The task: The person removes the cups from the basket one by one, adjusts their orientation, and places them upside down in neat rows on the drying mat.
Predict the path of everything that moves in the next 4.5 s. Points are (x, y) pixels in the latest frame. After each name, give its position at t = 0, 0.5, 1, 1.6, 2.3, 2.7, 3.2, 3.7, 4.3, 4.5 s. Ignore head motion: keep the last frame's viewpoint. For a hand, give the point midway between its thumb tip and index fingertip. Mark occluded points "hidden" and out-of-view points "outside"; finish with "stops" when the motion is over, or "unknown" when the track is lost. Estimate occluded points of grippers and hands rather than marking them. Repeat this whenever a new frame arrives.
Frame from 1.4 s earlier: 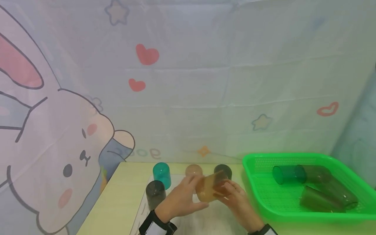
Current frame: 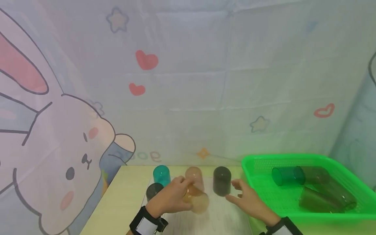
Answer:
teal plastic cup: (288, 176) (288, 176) (288, 176) (288, 176) (288, 176) (288, 176) (277, 172) (279, 173) (284, 173) (282, 171)
left hand: (199, 186) (201, 190) (202, 191) (199, 186) (183, 190) (183, 192) (185, 194) (186, 194) stops
right hand: (229, 183) (230, 186) (229, 187) (234, 192) (266, 172) (277, 166) (278, 168) (280, 166) (285, 163) (285, 162)

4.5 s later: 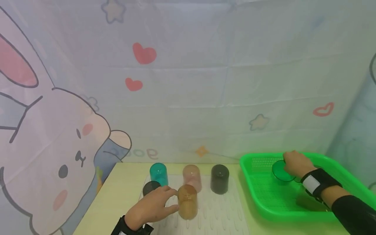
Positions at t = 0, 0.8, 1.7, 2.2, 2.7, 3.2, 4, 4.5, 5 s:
teal plastic cup: (284, 172) (273, 177) (222, 198) (210, 193) (210, 194) (209, 193) (213, 197) (227, 201) (228, 202)
left hand: (185, 195) (192, 191) (210, 187) (209, 183) (211, 183) (210, 183) (217, 184) (231, 187) (234, 190)
right hand: (283, 161) (275, 161) (235, 179) (222, 178) (220, 179) (226, 180) (247, 173) (252, 172) (255, 172)

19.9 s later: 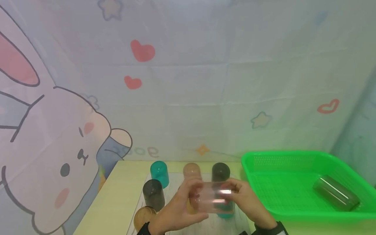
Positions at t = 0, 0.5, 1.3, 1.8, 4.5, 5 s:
pink plastic cup: (212, 198) (210, 200) (189, 226) (188, 227) (185, 219) (185, 219)
left hand: (209, 192) (208, 194) (200, 217) (201, 218) (175, 193) (176, 196)
right hand: (221, 186) (223, 186) (237, 180) (243, 178) unknown

